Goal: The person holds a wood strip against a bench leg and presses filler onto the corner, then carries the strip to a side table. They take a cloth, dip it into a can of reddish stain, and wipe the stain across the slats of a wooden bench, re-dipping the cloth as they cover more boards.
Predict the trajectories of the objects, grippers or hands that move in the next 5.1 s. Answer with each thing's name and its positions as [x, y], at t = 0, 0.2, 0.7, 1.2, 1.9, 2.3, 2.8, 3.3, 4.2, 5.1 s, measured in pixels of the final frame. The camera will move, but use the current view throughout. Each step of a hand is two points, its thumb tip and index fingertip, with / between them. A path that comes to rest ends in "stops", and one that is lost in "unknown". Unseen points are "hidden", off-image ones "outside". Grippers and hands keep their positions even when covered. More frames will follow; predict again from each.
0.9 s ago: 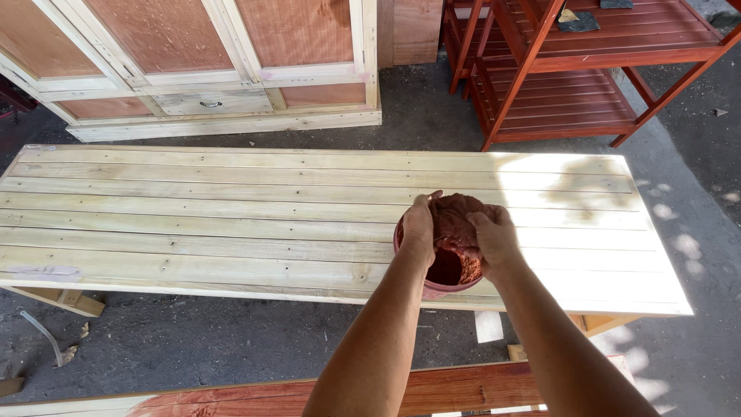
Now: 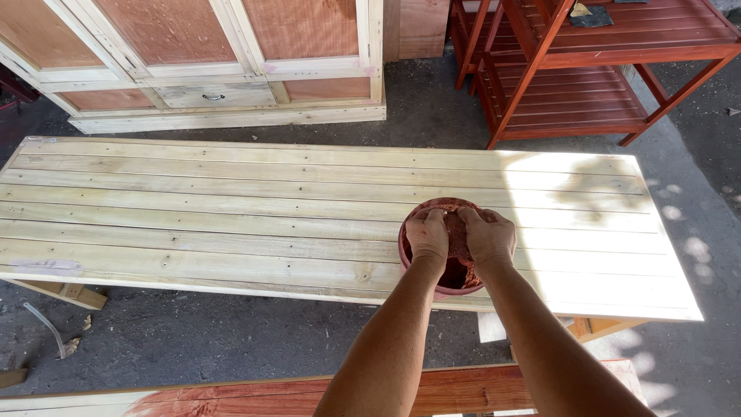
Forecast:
reddish-brown stained cloth: [457, 235] [456, 236] [464, 234] [457, 236] [459, 242] [459, 233] [470, 218] [471, 220] [385, 284] [290, 378]
left hand: [436, 213]/[442, 221] [438, 214]/[444, 217] [455, 204]/[452, 201] [437, 215]/[442, 222] [450, 220]/[446, 225] [448, 216]/[446, 205] [443, 230]/[426, 212] [461, 199]/[461, 206] [324, 221]/[341, 222] [261, 336]/[306, 336]
right hand: [463, 211]/[466, 218] [463, 212]/[465, 217] [471, 191]/[460, 206] [466, 214]/[469, 215] [467, 218]/[471, 219] [471, 208]/[481, 217] [512, 189]/[493, 192] [508, 177]/[487, 178] [410, 271]/[405, 252] [278, 365]/[279, 340]

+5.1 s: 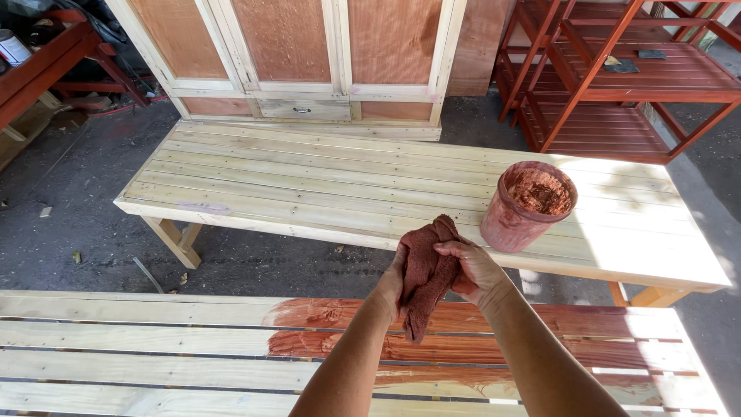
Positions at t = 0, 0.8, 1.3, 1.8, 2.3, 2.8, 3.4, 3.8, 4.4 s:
reddish-brown stained cloth: [427, 271] [415, 301] [419, 299] [424, 293] [430, 309] [428, 340] [413, 349] [388, 345] [377, 346]
left hand: [402, 245]/[424, 258] [378, 247]/[367, 246] [390, 293]/[373, 265] [375, 277]/[365, 267] [406, 291]/[395, 292] [450, 335]/[433, 303] [400, 311]/[412, 293] [421, 363]/[388, 316] [406, 338]/[373, 316]
right hand: [439, 243]/[429, 236] [464, 290]/[469, 275] [464, 306]/[472, 279] [470, 294]/[481, 277] [451, 289]/[457, 299] [434, 309]/[427, 317] [487, 333]/[478, 336] [458, 349]/[453, 352] [478, 339]/[472, 340]

